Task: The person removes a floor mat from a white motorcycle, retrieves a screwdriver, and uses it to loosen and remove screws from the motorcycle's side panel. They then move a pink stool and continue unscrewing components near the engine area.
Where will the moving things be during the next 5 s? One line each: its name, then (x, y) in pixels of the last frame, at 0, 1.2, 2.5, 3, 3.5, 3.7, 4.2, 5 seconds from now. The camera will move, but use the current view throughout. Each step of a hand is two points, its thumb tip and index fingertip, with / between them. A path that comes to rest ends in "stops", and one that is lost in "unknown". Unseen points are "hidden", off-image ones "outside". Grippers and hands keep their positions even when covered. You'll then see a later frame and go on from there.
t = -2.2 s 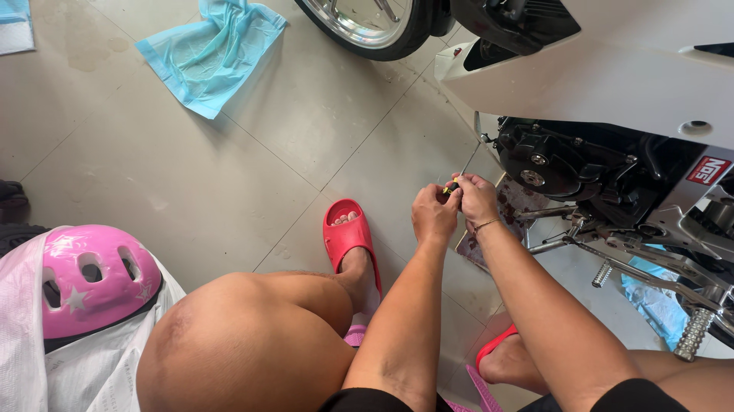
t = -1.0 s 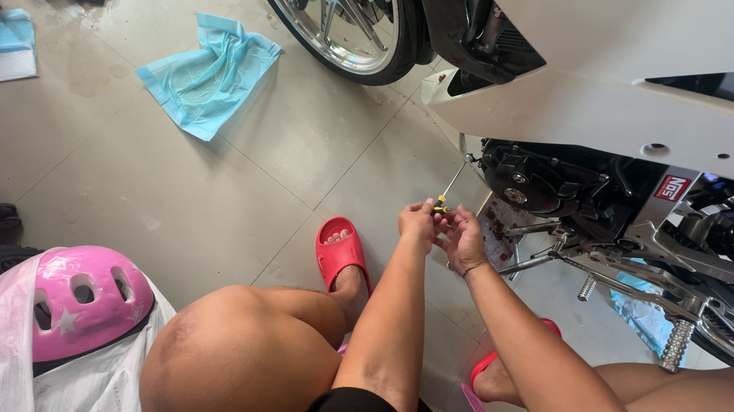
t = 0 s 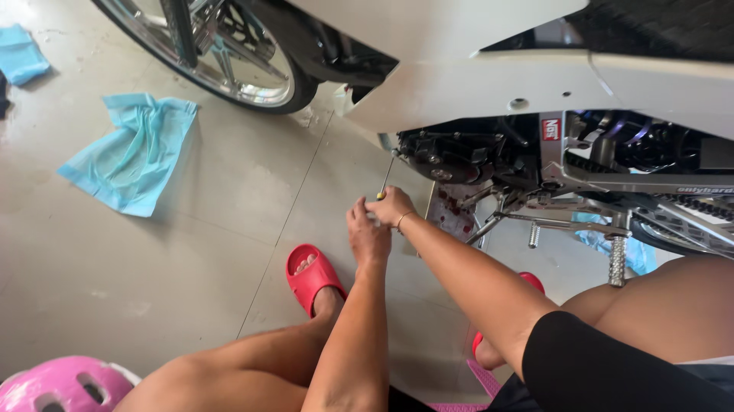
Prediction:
left hand: (379, 221)/(361, 199) (350, 197)/(381, 210) (367, 209)/(366, 206) (377, 212)/(367, 205) (366, 205)/(382, 215) (365, 204)/(382, 217) (374, 206)/(367, 203) (379, 207)/(361, 200)
right hand: (362, 205)/(380, 200) (370, 205)/(381, 209) (374, 198)/(375, 196) (375, 189)/(383, 193) (382, 200)/(375, 201) (382, 200)/(377, 199) (375, 193)/(383, 201) (372, 191)/(377, 199)

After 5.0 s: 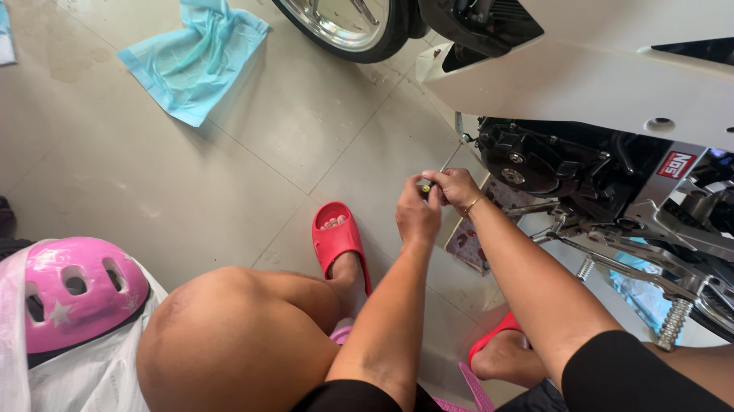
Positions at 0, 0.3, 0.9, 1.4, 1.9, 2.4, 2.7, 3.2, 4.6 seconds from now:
small silver screw: (466, 138) (462, 134) (462, 136) (462, 136) (461, 136) (462, 136) (458, 135) (460, 139) (456, 150)
left hand: (435, 189)/(417, 176) (421, 178)/(421, 180) (439, 188)/(423, 171) (410, 176)/(434, 191) (447, 187)/(429, 169) (457, 201)/(432, 167) (405, 164)/(417, 172) (451, 192)/(428, 177) (417, 185)/(416, 183)
right hand: (427, 171)/(429, 180) (443, 172)/(431, 175) (434, 168)/(438, 174) (444, 163)/(439, 166) (440, 160)/(444, 164) (450, 162)/(437, 163) (444, 161)/(437, 165) (438, 158)/(445, 167) (454, 158)/(449, 159)

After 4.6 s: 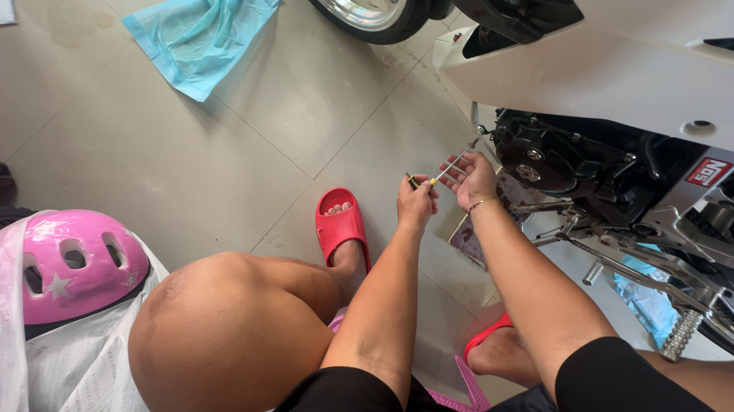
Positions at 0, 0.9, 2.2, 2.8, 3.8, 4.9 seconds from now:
black and yellow T-handle screwdriver: (434, 181) (421, 204) (417, 172) (417, 169) (519, 176) (449, 134)
pink plastic stool: (470, 387) (470, 387) (470, 387) (470, 387) hidden (434, 311)
left hand: (428, 180)/(427, 178) (412, 205)/(410, 203) (422, 162)/(422, 168) (423, 161)/(421, 164) (506, 206)/(496, 210) (439, 143)/(428, 147)
right hand: (468, 154)/(463, 154) (468, 227)/(477, 223) (460, 166)/(459, 153) (454, 158)/(459, 150) (467, 245)/(463, 231) (365, 285)/(368, 288)

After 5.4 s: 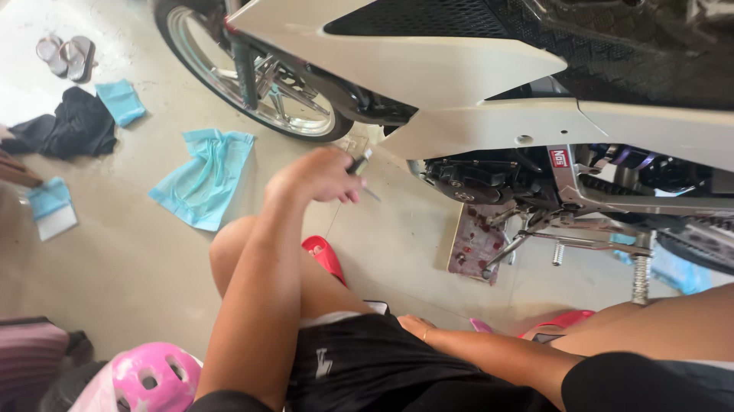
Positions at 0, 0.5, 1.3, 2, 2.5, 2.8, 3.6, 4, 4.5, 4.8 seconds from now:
black and yellow T-handle screwdriver: (354, 171) (370, 168) (347, 172) (336, 154) (351, 117) (323, 121) (330, 155) (366, 133) (369, 136) (372, 132)
pink plastic stool: (479, 327) (485, 344) (485, 344) (485, 344) (485, 344) (485, 344) (485, 344) hidden hidden hidden
left hand: (361, 181)/(353, 189) (368, 181)/(366, 186) (351, 188)/(348, 174) (347, 158)/(340, 146) (375, 124)/(355, 123) (341, 126)/(323, 133) (337, 155)/(334, 159) (365, 135)/(365, 134) (368, 139)/(370, 134) (370, 135)/(373, 131)
right hand: (403, 329)/(406, 333) (408, 298)/(410, 295) (382, 149)/(375, 119) outside outside outside (428, 166)/(426, 158) (371, 179)/(372, 167) (383, 122)/(396, 125) (370, 104)/(386, 119)

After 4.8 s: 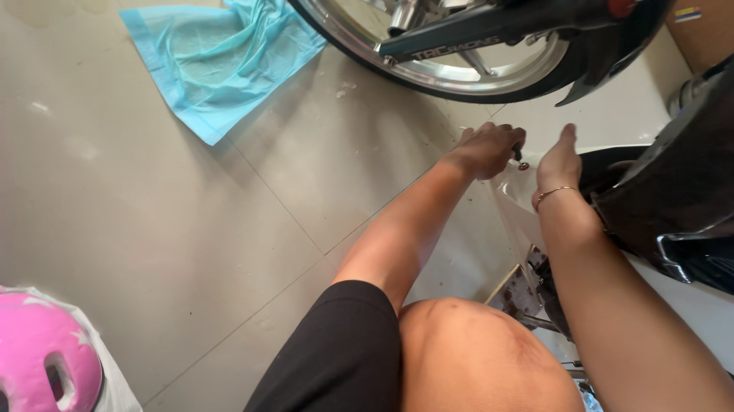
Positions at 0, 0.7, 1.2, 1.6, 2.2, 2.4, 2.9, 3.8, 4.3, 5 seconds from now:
black and yellow T-handle screwdriver: (516, 151) (516, 143) (517, 143) (515, 138) (518, 140) (518, 137) (518, 138) (506, 153) (514, 142) (511, 128)
left hand: (510, 154)/(516, 151) (511, 144)/(516, 141) (512, 144)/(517, 140) (510, 142)/(516, 139) (508, 138)/(521, 140) (502, 139)/(518, 140) (503, 137)/(524, 131) (522, 124)/(517, 138) (522, 143)/(527, 130) (528, 111)/(515, 96)
right hand: (567, 124)/(542, 148) (591, 118)/(561, 135) (588, 111)/(560, 130) (589, 109)/(564, 130) (585, 109)/(572, 129) (585, 107)/(571, 127) (581, 102)/(569, 125) (578, 104)/(564, 128) (584, 105)/(571, 123) (543, 134)/(546, 135)

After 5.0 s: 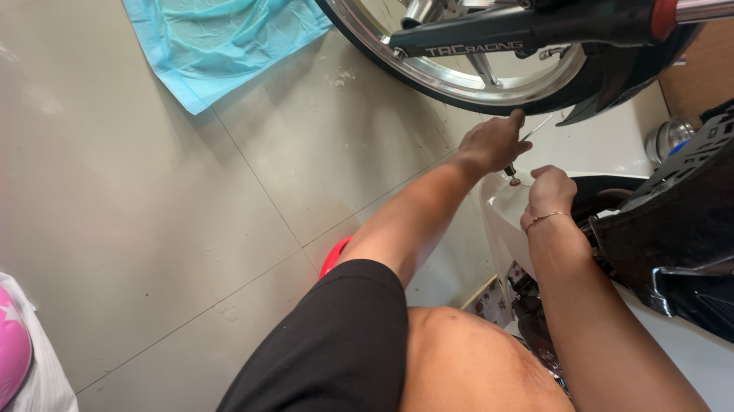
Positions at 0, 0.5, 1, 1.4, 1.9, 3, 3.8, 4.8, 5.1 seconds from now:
black and yellow T-handle screwdriver: (512, 158) (511, 152) (512, 160) (507, 157) (515, 165) (513, 155) (516, 160) (423, 197) (417, 207)
left hand: (531, 144)/(520, 128) (510, 158)/(503, 152) (511, 151)/(523, 141) (503, 155)/(515, 142) (527, 141)/(513, 146) (515, 153)/(529, 136) (513, 132)/(507, 122) (421, 187)/(427, 182) (410, 187)/(407, 186)
right hand: (540, 169)/(540, 170) (581, 145)/(562, 159) (584, 143)/(560, 155) (585, 141)/(562, 156) (589, 143)/(564, 151) (596, 138)/(574, 148) (593, 145)/(566, 154) (582, 144)/(565, 157) (583, 143)/(567, 159)

